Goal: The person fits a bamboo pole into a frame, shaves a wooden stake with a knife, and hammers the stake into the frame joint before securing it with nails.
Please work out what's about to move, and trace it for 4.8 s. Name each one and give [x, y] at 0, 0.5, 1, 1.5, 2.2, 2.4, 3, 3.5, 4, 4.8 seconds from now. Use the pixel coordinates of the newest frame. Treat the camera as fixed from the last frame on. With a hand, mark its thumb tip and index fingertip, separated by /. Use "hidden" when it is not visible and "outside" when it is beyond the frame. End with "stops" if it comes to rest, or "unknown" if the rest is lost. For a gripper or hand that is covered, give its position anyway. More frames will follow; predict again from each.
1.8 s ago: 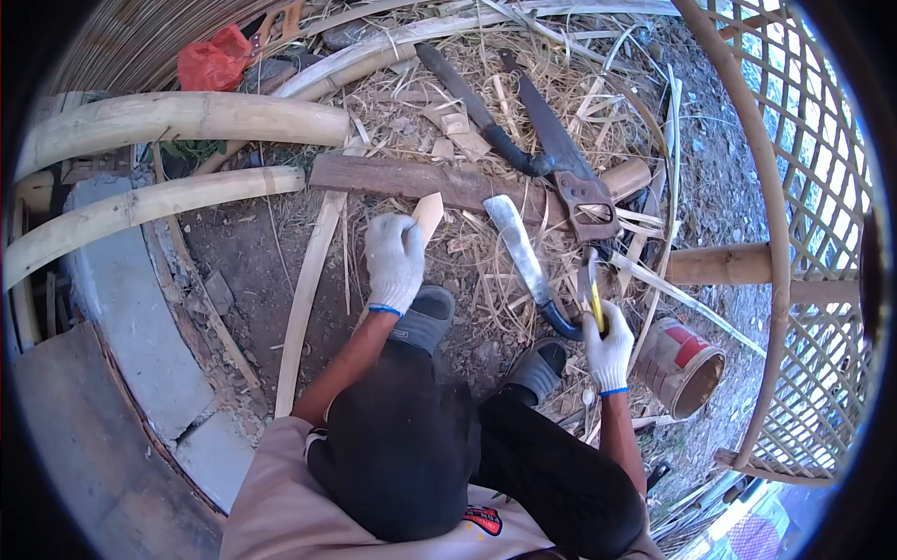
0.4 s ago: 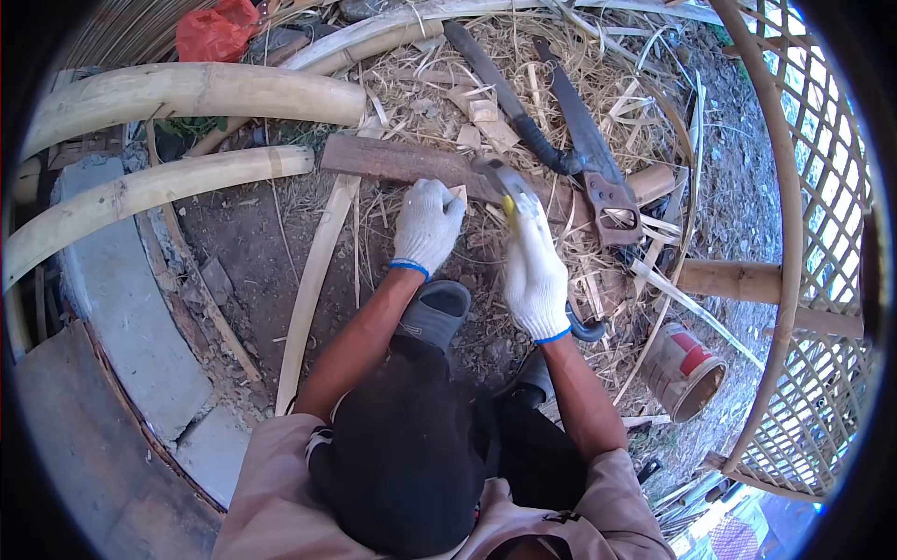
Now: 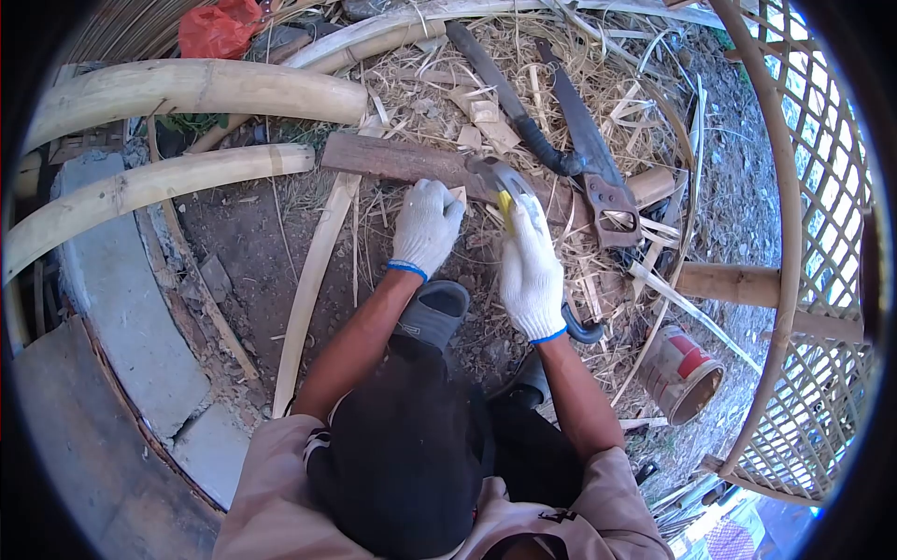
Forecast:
yellow-handled claw hammer: [506, 207] [495, 214] [510, 208] [511, 194] [528, 184] [487, 199] [492, 201] [507, 200] [505, 212] [492, 194]
pointed flat bamboo stake: [457, 197] [452, 201] [456, 184] [411, 276] [412, 278] [413, 274] [411, 277] [412, 278] [412, 289] [452, 197]
left hand: [460, 202]/[447, 208] [460, 199]/[446, 205] [457, 189]/[443, 190] [460, 183]/[443, 190] [460, 185]/[443, 190] [465, 178]/[446, 185] [463, 180]/[446, 187] [459, 181]/[446, 186] [447, 197]/[442, 193] [450, 212]/[444, 209]
right hand: [510, 244]/[514, 201] [512, 244]/[510, 205] [515, 238]/[519, 197] [510, 231]/[514, 189] [526, 226]/[535, 184] [509, 235]/[498, 192] [503, 226]/[500, 182] [509, 236]/[518, 188] [509, 239]/[521, 201] [476, 201]/[482, 210]

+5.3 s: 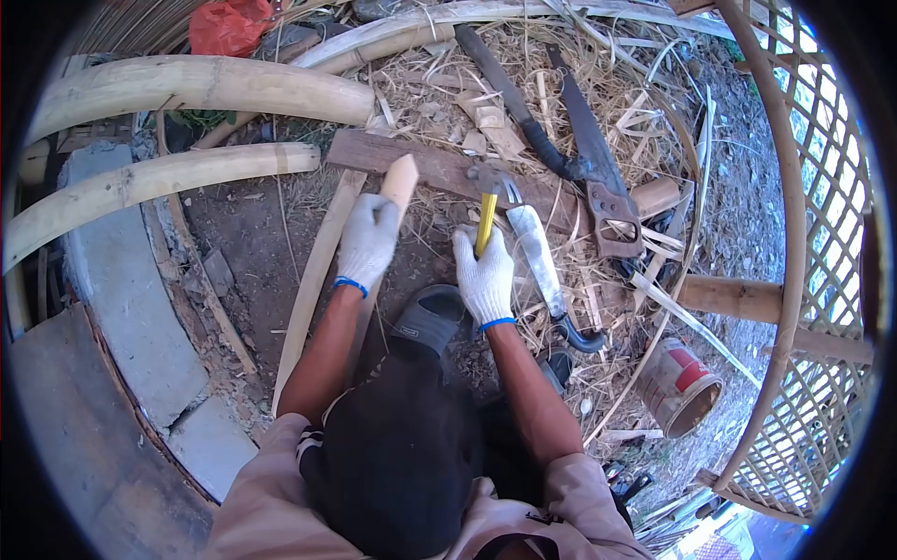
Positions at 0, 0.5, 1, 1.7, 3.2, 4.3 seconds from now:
yellow-handled claw hammer: [485, 227] [473, 230] [572, 245] [604, 265] [627, 271] [632, 271]
pointed flat bamboo stake: [376, 273] [325, 256] [404, 166] [488, 84] [475, 179] [476, 179]
left hand: [390, 204]/[387, 206] [349, 184]/[347, 187] [473, 61]/[471, 70] [624, 170]/[603, 159] [589, 222]/[583, 214] [587, 220]/[580, 215]
right hand: [459, 230]/[472, 239] [450, 241]/[461, 243] [544, 250]/[568, 258] [605, 274]/[613, 282] [612, 297]/[642, 265] [616, 291]/[645, 265]

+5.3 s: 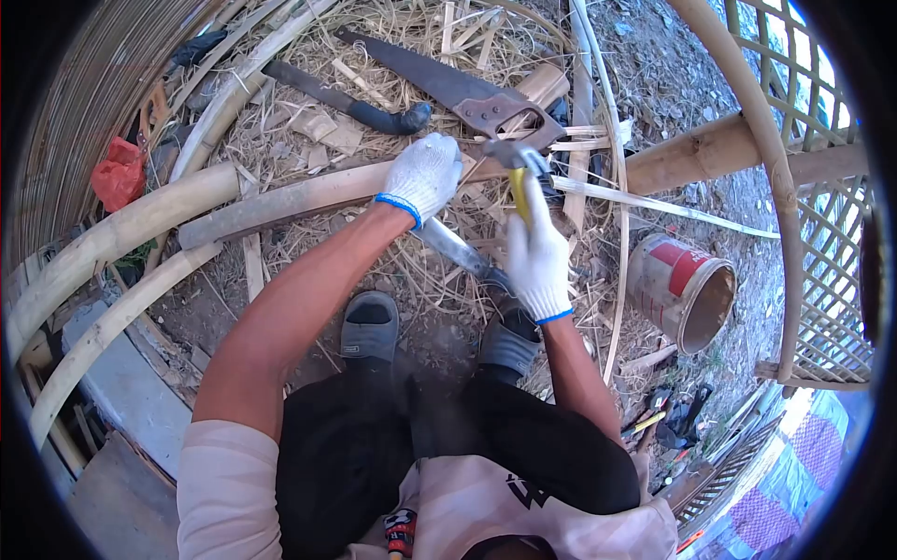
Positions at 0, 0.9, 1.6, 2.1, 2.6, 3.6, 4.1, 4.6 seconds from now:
yellow-handled claw hammer: [520, 196] [525, 233] [516, 222] [531, 206] [541, 220] [529, 211] [515, 222] [511, 216]
right hand: [516, 220]/[530, 175] [525, 270]/[534, 240] [511, 251]/[518, 236] [529, 244]/[532, 238] [521, 245]/[527, 241] [524, 242]/[531, 244] [514, 252]/[518, 252] [511, 249]/[511, 253]

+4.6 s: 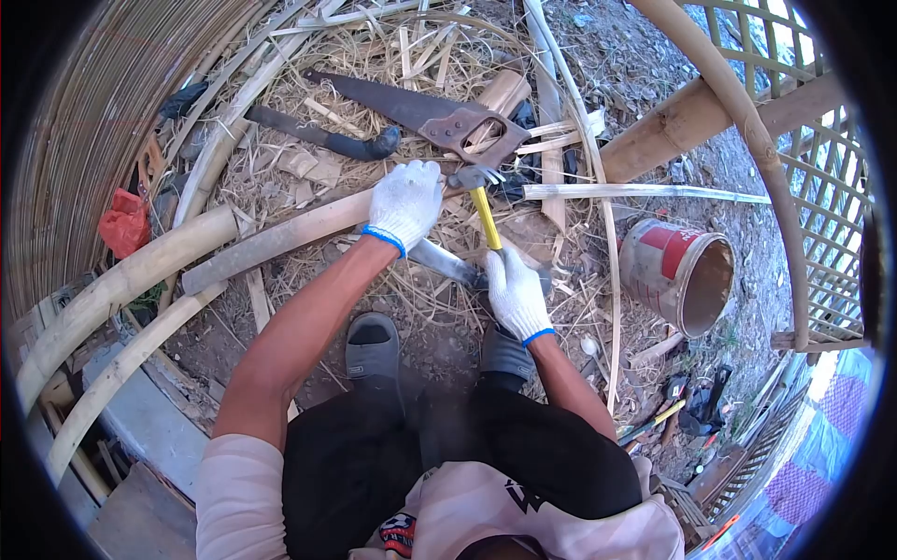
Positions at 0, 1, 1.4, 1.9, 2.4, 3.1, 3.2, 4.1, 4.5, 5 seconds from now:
yellow-handled claw hammer: [488, 224] [485, 219] [496, 223] [497, 223] [496, 217] [505, 217] [505, 219] [497, 219] [524, 258] [512, 273]
pointed flat bamboo stake: [304, 228] [312, 223] [316, 222] [308, 223] [303, 225] [309, 223] [312, 223] [302, 228] [297, 219] [148, 255]
left hand: [439, 184]/[430, 181] [435, 184]/[431, 176] [440, 184]/[437, 178] [440, 183]/[438, 180] [440, 184]/[438, 181] [432, 188]/[431, 174] [418, 189]/[417, 172] [411, 197]/[407, 180] [396, 191]/[397, 169] unknown
right hand: [491, 256]/[494, 259] [489, 252]/[496, 252] [500, 256]/[505, 245] [497, 255]/[505, 247] [493, 254]/[501, 251] [502, 255]/[510, 256] [505, 259]/[511, 257] [491, 258]/[502, 256] [526, 287]/[536, 281] [554, 274]/[565, 267]

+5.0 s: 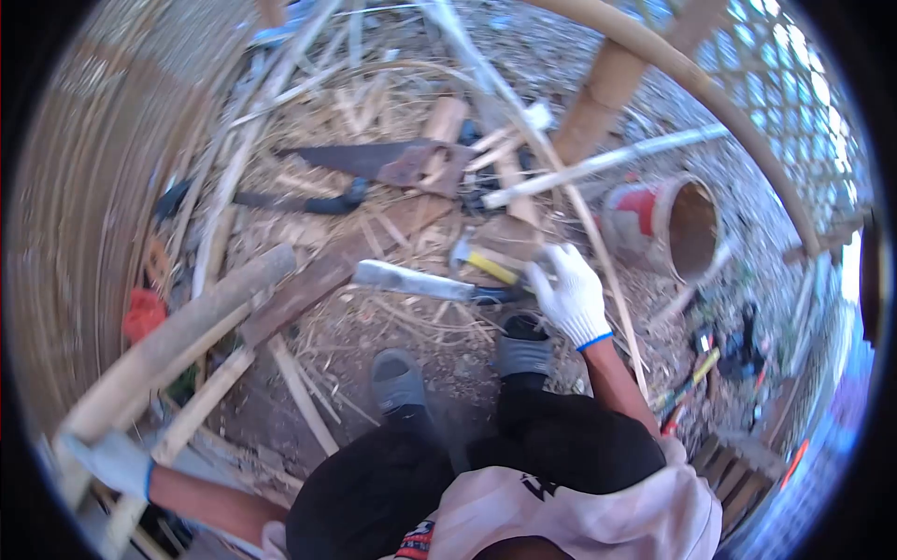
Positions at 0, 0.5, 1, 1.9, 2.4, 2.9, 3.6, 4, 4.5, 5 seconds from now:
pointed flat bamboo stake: [175, 340] [301, 295] [300, 294] [293, 285] [319, 299] stops
left hand: [84, 430]/[69, 431] [257, 380]/[248, 378] [282, 374]/[273, 372] [244, 348]/[243, 344] [290, 323]/[286, 309] [324, 349]/[321, 337] stops
right hand: [531, 267]/[541, 258] [706, 218]/[699, 213] [655, 207]/[654, 205] [662, 219]/[665, 220] [655, 213]/[654, 209] [653, 233]/[651, 234] [669, 226]/[657, 219] [662, 245]/[658, 239] [655, 215]/[653, 211] [657, 220]/[649, 213]

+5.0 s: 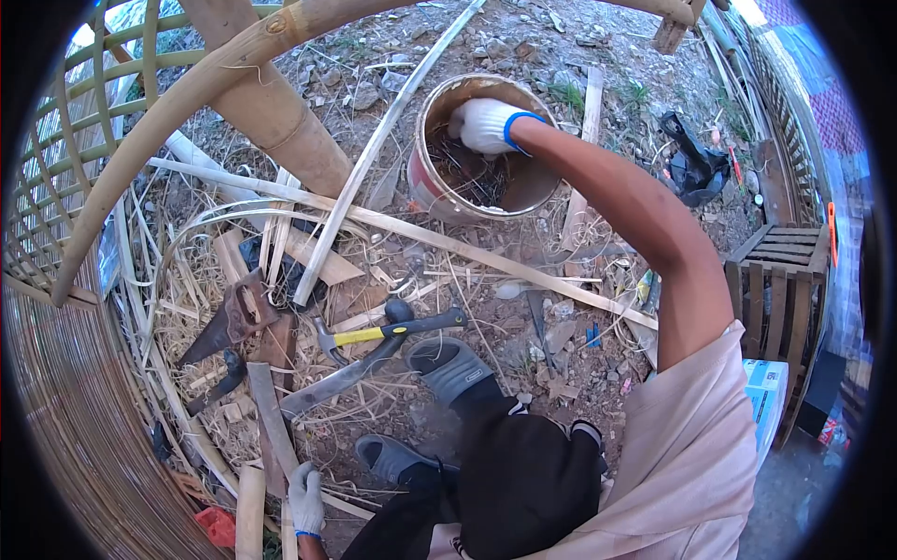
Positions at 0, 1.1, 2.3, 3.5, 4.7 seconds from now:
pointed flat bamboo stake: [279, 442] [280, 441] [259, 450] [283, 480] [283, 468]
left hand: [314, 476]/[311, 468] [314, 472]/[310, 462] [298, 461]/[288, 444] [262, 433]/[259, 433] [266, 398]/[263, 398]
right hand: [478, 143]/[469, 142] [492, 158]/[491, 149] [427, 203]/[409, 178] [274, 396]/[234, 325] [294, 396]/[273, 370]

